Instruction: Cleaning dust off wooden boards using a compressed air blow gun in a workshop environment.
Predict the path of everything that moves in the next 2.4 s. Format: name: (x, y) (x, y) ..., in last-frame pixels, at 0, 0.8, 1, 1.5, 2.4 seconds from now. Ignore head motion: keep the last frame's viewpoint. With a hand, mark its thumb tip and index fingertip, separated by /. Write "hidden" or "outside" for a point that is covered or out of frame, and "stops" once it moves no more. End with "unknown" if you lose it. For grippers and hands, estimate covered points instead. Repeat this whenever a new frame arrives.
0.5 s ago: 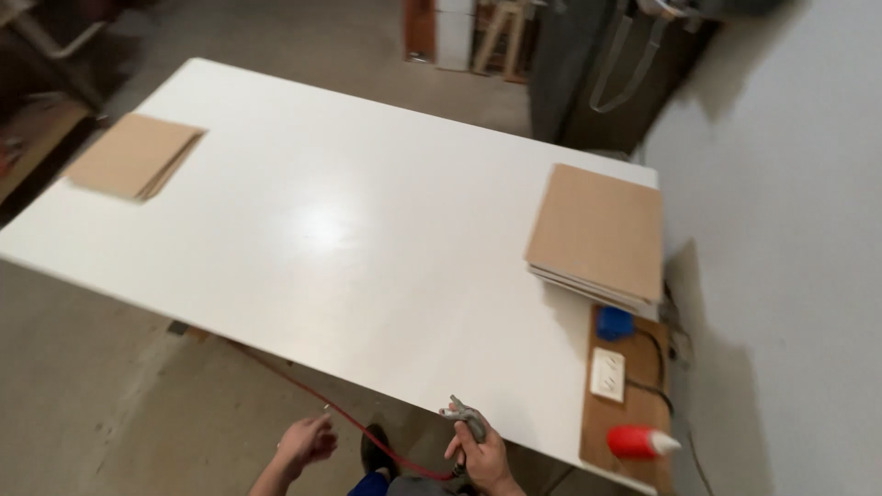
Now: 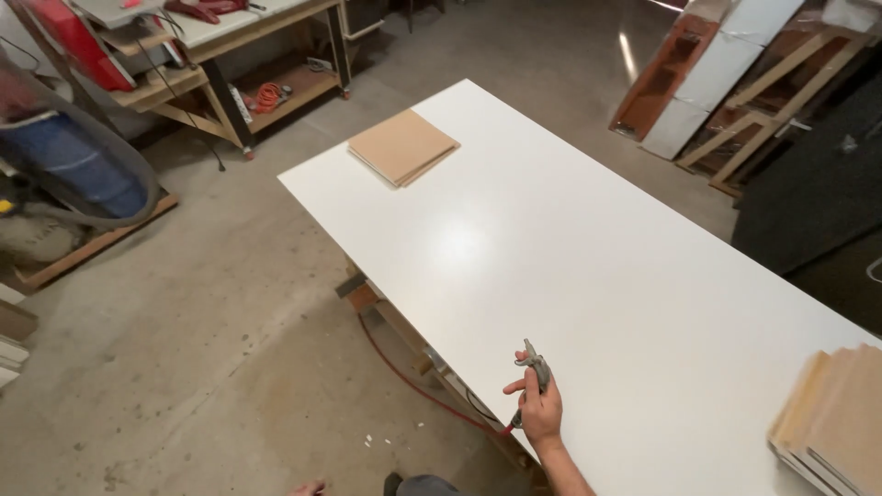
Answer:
air blow gun with red hose: (536, 368) (404, 196) (402, 172) (408, 204) (380, 195)
left hand: (324, 471)/(328, 482) (320, 273)/(321, 282) (327, 234)/(329, 241) (356, 161)/(348, 158) (374, 182)/(374, 188)
right hand: (530, 370)/(518, 358) (399, 198)/(405, 210) (397, 171)/(401, 178) (410, 191)/(410, 202) (378, 186)/(374, 194)

